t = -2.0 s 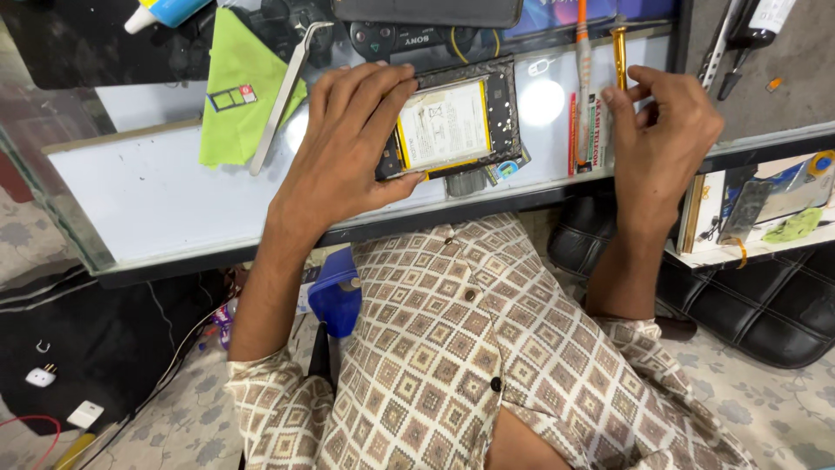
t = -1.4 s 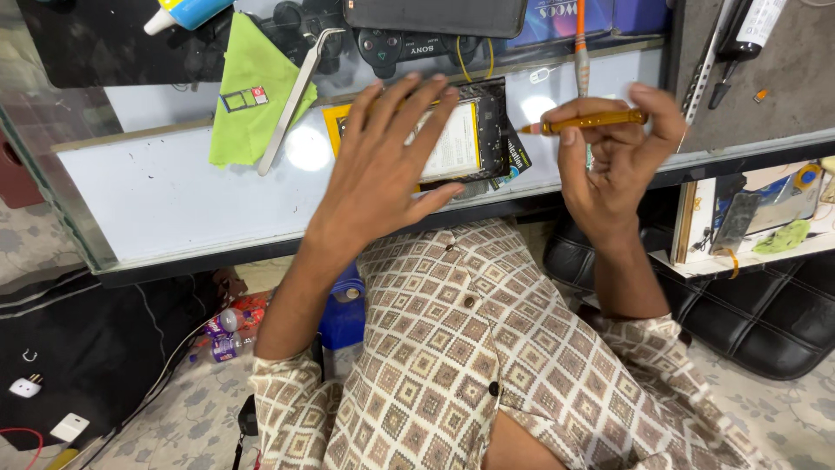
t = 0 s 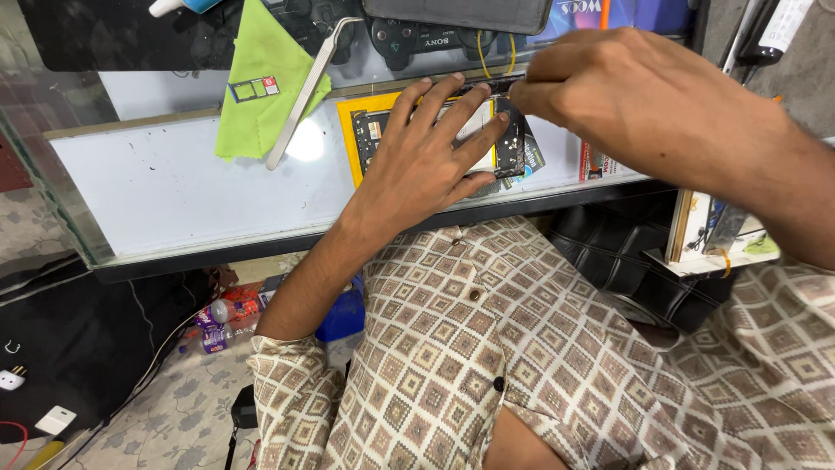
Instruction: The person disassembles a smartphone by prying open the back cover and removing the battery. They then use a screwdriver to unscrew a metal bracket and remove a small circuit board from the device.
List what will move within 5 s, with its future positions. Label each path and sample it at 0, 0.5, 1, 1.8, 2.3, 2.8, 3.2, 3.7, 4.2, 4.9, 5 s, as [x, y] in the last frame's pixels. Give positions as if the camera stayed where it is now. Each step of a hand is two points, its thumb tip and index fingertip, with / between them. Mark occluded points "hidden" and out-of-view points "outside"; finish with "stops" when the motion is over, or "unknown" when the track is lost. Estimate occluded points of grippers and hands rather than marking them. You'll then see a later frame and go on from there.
gold precision screwdriver: hidden hidden hidden [524, 108] [547, 91] [554, 87] [589, 79] [623, 84] [595, 94] [554, 88] [552, 91]
left hand: [491, 183]/[502, 118] [490, 184]/[501, 119] [491, 183]/[503, 123] [515, 120]/[503, 90] [512, 123]/[506, 86] [507, 110]/[513, 88] [509, 97]/[506, 86] [467, 45]/[484, 22] [504, 95]/[507, 30] [516, 177]/[523, 77] [515, 176]/[524, 78]
right hand: [565, 112]/[522, 95] [547, 111]/[536, 88] [565, 109]/[521, 90] [530, 130]/[514, 88] [580, 121]/[524, 92] [585, 112]/[540, 87] [607, 107]/[568, 88] [607, 101]/[600, 84] [603, 109]/[607, 94] [575, 123]/[577, 89] [581, 120]/[582, 90]

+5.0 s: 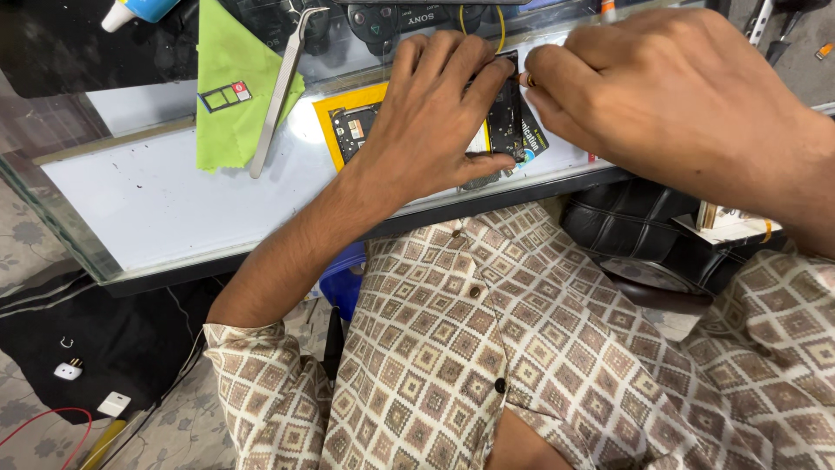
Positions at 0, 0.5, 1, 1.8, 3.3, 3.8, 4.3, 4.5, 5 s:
gold precision screwdriver: [528, 80] hidden hidden [538, 90] [586, 46] [580, 81] [571, 105] [528, 112] [528, 111]
right hand: [563, 110]/[562, 76] [590, 109]/[562, 97] [548, 122]/[537, 85] [561, 122]/[533, 92] [573, 59]/[556, 49] [570, 118]/[556, 93] [567, 131]/[548, 111] [588, 132]/[555, 107] [587, 135]/[552, 123]

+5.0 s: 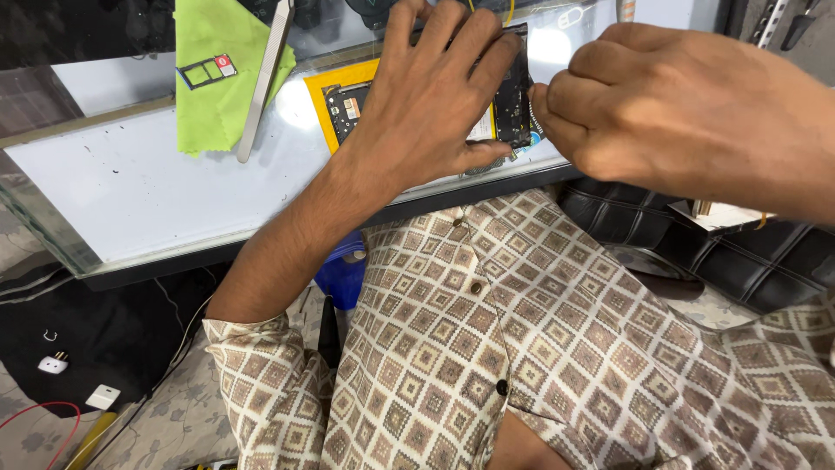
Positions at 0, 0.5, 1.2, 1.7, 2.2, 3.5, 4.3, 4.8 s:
gold precision screwdriver: [542, 89] [541, 87] [546, 90] [548, 90] [550, 90] [638, 65] [595, 88] [523, 94]
right hand: [606, 116]/[567, 102] [583, 121]/[596, 85] [572, 136]/[551, 98] [583, 133]/[565, 99] [590, 131]/[575, 95] [638, 89]/[617, 75] [580, 109]/[558, 89] [590, 108]/[562, 92]

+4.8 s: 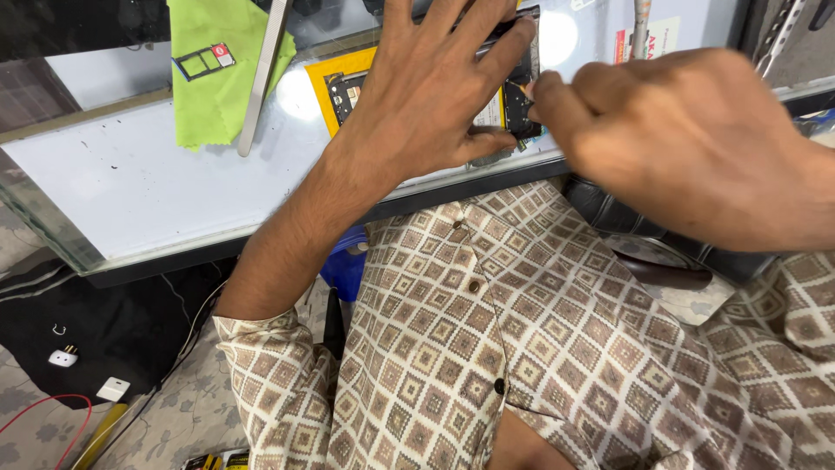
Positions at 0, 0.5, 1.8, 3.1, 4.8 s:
gold precision screwdriver: [530, 90] hidden [558, 90] [601, 79] [570, 89]
left hand: [507, 145]/[512, 32] [505, 147]/[510, 33] [490, 131]/[497, 42] [498, 125]/[506, 65] [500, 84]/[502, 74]
right hand: [599, 105]/[570, 88] [589, 132]/[556, 120] [584, 136]/[549, 98] [601, 101]/[565, 85] [588, 114]/[548, 82]

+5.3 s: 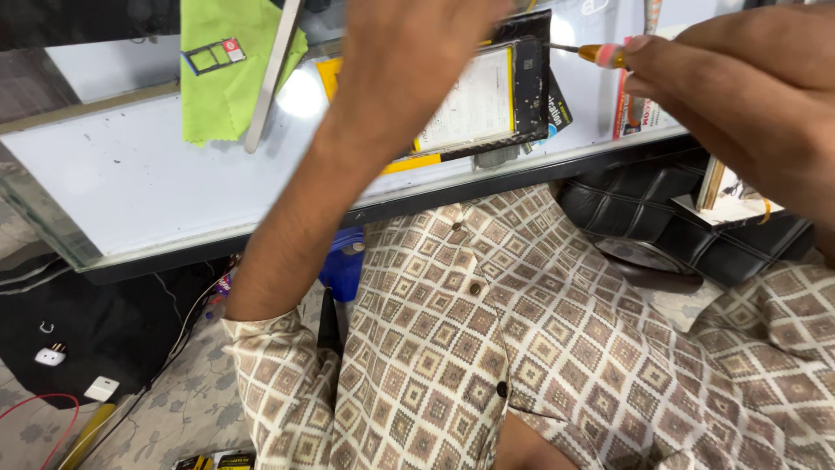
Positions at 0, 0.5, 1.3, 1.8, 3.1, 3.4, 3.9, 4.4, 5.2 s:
gold precision screwdriver: [626, 56] [635, 84] [622, 97] [560, 101] [572, 101] [612, 120] [645, 106] [625, 106] [604, 114]
left hand: [476, 26]/[476, 21] [482, 36]/[468, 3] [509, 146]/[531, 61] [508, 142]/[528, 61] [501, 140]/[525, 55] [504, 146]/[526, 57] [463, 44]/[474, 35] [423, 3]/[412, 6] [495, 147]/[518, 50]
right hand: [649, 101]/[631, 55] [647, 112]/[634, 93] [625, 130]/[600, 98] [624, 134]/[580, 106] [605, 142]/[581, 103] [629, 139]/[586, 121] [634, 147]/[599, 111] [611, 130]/[600, 111] [595, 140]/[579, 118]

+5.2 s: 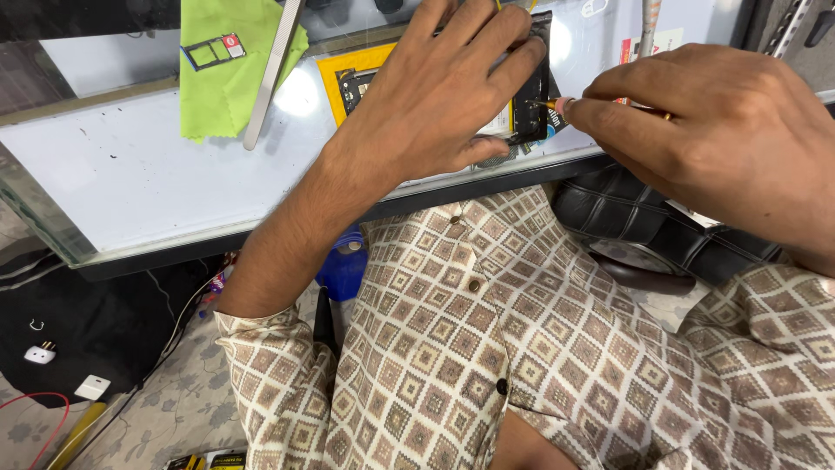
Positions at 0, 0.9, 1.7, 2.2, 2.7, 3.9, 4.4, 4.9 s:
gold precision screwdriver: [607, 110] [542, 108] [580, 119] [565, 98] hidden [630, 113] [604, 128] [648, 115]
left hand: [496, 143]/[521, 46] [495, 149]/[522, 47] [497, 146]/[529, 41] [496, 143]/[525, 42] [516, 132]/[524, 70] outside [508, 160]/[531, 26] [500, 149]/[535, 23]
right hand: [597, 136]/[582, 113] [623, 134]/[560, 104] [590, 153]/[561, 114] [598, 141]/[590, 98] [594, 149]/[574, 109] [654, 141]/[631, 114] [626, 155]/[615, 127] [634, 144]/[619, 120]

